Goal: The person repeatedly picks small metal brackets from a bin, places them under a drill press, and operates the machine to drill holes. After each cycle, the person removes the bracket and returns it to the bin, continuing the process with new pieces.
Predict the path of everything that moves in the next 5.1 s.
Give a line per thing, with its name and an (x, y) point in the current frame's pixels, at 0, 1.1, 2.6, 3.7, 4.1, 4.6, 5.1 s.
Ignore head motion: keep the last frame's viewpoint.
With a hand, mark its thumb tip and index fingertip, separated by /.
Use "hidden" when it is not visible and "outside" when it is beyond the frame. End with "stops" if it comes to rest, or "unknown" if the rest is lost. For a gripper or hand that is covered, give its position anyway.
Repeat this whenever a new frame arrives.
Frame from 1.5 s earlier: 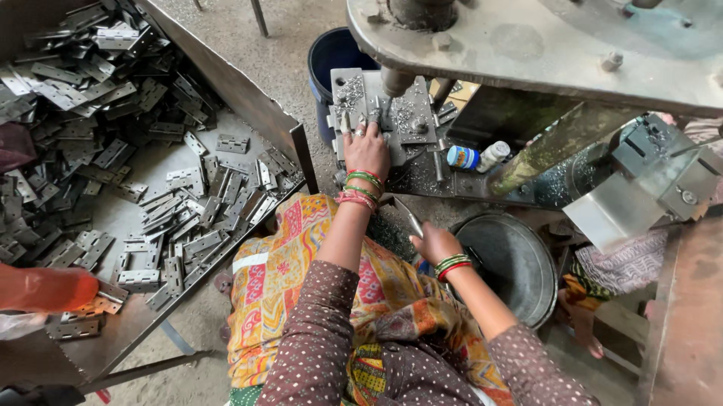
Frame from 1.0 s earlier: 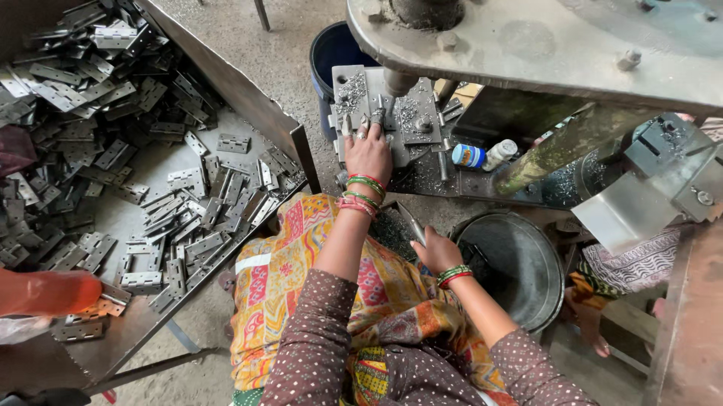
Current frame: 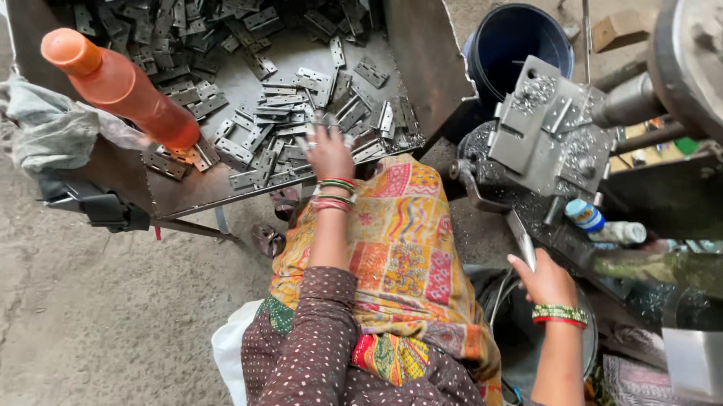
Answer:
metal lever handle: (524, 245) (517, 242) (497, 242) (497, 246) (509, 241) stops
small steel hinge bracket: hidden (366, 119) (549, 113) (548, 112) (530, 177) (529, 195) (528, 149)
left hand: (349, 134)/(331, 113) (376, 121)/(374, 113) (525, 160)/(523, 154) (530, 143)/(523, 148) (515, 200)/(522, 189) (519, 207)/(530, 199) (511, 168)/(518, 145)
right hand: (511, 258)/(529, 269) (504, 256)/(519, 264) (487, 258)/(505, 265) (485, 258)/(501, 267) (498, 249)/(515, 258) stops

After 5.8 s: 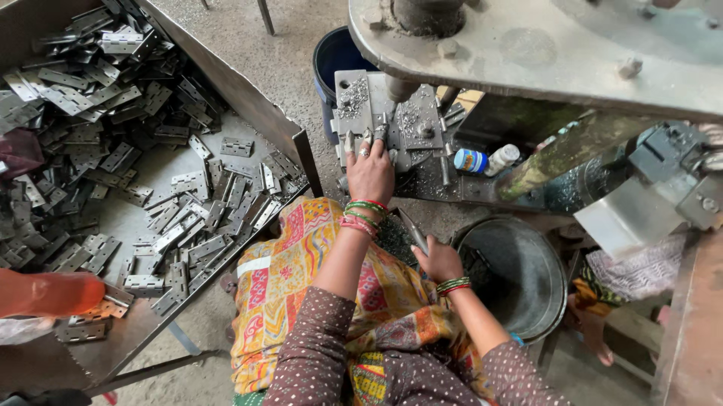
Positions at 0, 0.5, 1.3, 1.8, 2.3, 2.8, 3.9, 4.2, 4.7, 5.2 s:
metal lever handle: (416, 235) (418, 230) (420, 237) (432, 218) (442, 218) (439, 217) (423, 223) (422, 222) (422, 222) (418, 233)
small steel hinge bracket: (381, 127) (380, 116) (377, 111) hidden hidden hidden hidden hidden hidden hidden
small steel hinge bracket: hidden hidden hidden hidden (156, 247) (157, 241) (384, 157) (379, 112) (377, 107) (378, 103)
left hand: (386, 159)/(383, 157) (384, 142)/(382, 142) (383, 144)/(382, 143) (203, 233)/(175, 222) (174, 244)/(168, 228) (174, 232)/(167, 227) (394, 193)/(383, 172) (388, 169)/(382, 155) (388, 154)/(386, 153) (387, 154)/(385, 151)
right hand: (413, 246)/(427, 245) (416, 241)/(429, 240) (410, 248)/(425, 238) (427, 235)/(445, 234) (435, 236)/(448, 236) (433, 236)/(447, 237) (417, 238)/(436, 230) (415, 238)/(436, 232) (417, 237)/(437, 231) (415, 246)/(431, 242)

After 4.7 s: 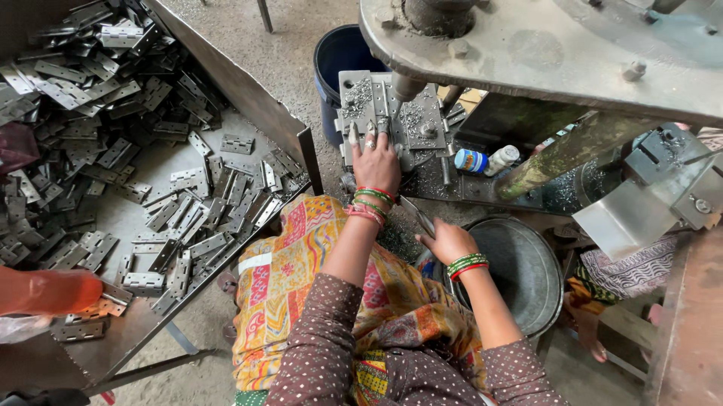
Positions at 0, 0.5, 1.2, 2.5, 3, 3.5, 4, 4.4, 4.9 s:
small steel hinge bracket: (381, 106) (381, 102) (379, 91) (383, 138) (386, 136) (384, 130) (382, 114) (381, 111) hidden
left hand: (391, 153)/(389, 152) (390, 153)/(388, 150) (383, 137)/(384, 137) (391, 155)/(392, 148) (394, 162)/(389, 153) (386, 156)/(386, 153) (386, 144)/(386, 144) (384, 133)/(385, 132) (270, 169)/(280, 165)
right hand: (418, 236)/(438, 230) (416, 244)/(431, 241) (419, 237)/(439, 233) (417, 229)/(432, 218) (416, 231)/(431, 218) (413, 246)/(426, 239) (415, 245)/(428, 244) (415, 239)/(435, 238) (418, 242)/(438, 243)

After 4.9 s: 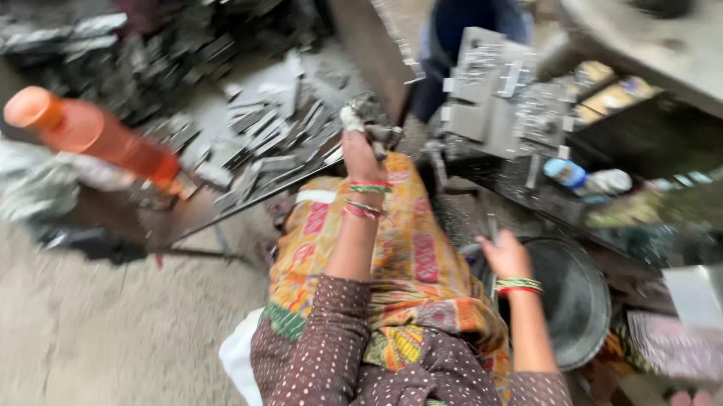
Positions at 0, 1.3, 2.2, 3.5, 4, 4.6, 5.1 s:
metal lever handle: (493, 229) (499, 214) (492, 216) (479, 223) (475, 225) (492, 212) (491, 214)
small steel hinge bracket: hidden (342, 112) (493, 129) (507, 64) (505, 65) (496, 151) (499, 113)
left hand: (362, 109)/(371, 109) (343, 119)/(332, 99) (485, 171)/(484, 147) (489, 118)/(487, 119) (492, 103)/(493, 105) (487, 166)/(492, 155) (489, 137)/(500, 111)
right hand: (476, 235)/(494, 243) (490, 226)/(507, 223) (474, 231)/(503, 224) (470, 238)/(484, 240) (468, 238)/(482, 243) (484, 221)/(501, 222) (480, 222)/(500, 215)

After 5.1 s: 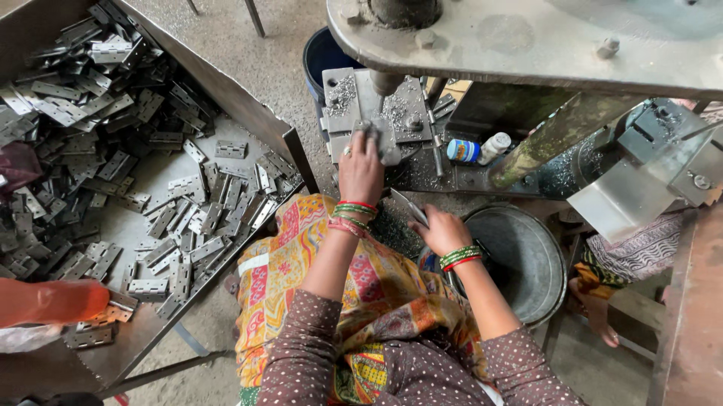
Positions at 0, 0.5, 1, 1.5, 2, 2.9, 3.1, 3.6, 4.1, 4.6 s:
metal lever handle: (416, 212) (416, 213) (415, 227) (414, 227) (413, 224) (432, 207) (437, 207) (428, 208) (421, 214) (417, 210)
small steel hinge bracket: (373, 130) (373, 127) (371, 121) (370, 109) (368, 99) hidden hidden hidden hidden hidden
small steel hinge bracket: hidden hidden hidden hidden hidden (203, 215) (213, 218) (226, 189) (381, 138) (368, 103)
left hand: (375, 152)/(373, 127) (381, 147)/(376, 144) (376, 145)/(374, 141) (376, 135)/(376, 133) (374, 128)/(374, 127) (215, 216)/(207, 208) (222, 220)/(215, 212) (233, 189)/(222, 184) (393, 170)/(390, 152) (379, 147)/(376, 141)
right hand: (408, 223)/(425, 209) (410, 225)/(428, 212) (410, 238)/(425, 236) (411, 237)/(425, 233) (410, 235)/(425, 232) (427, 226)/(442, 224) (431, 226)/(444, 224) (422, 226)/(437, 223) (414, 228)/(432, 218) (412, 226)/(433, 217)

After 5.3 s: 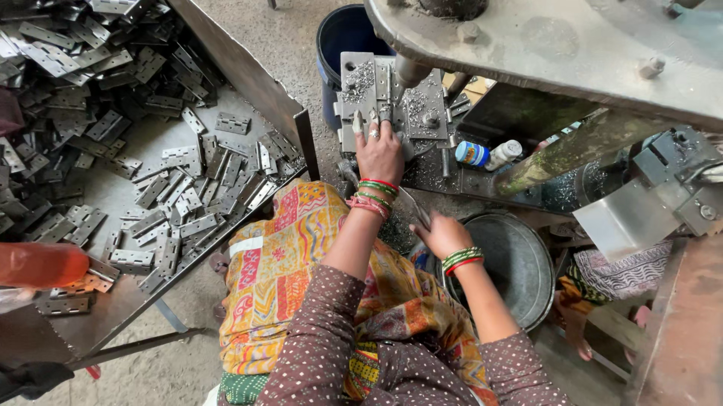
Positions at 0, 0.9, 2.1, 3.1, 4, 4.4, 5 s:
small steel hinge bracket: (384, 90) (383, 80) (384, 88) (399, 156) (374, 127) (387, 124) (385, 115)
left hand: (392, 138)/(388, 136) (390, 129)/(388, 130) (385, 121)/(386, 123) (392, 180)/(391, 167) (374, 149)/(366, 135) (389, 149)/(387, 137) (388, 143)/(387, 135)
right hand: (412, 228)/(432, 226) (411, 235)/(425, 234) (409, 235)/(427, 233) (428, 204)/(443, 194) (427, 211)/(440, 199) (426, 212)/(436, 205) (407, 241)/(425, 226)

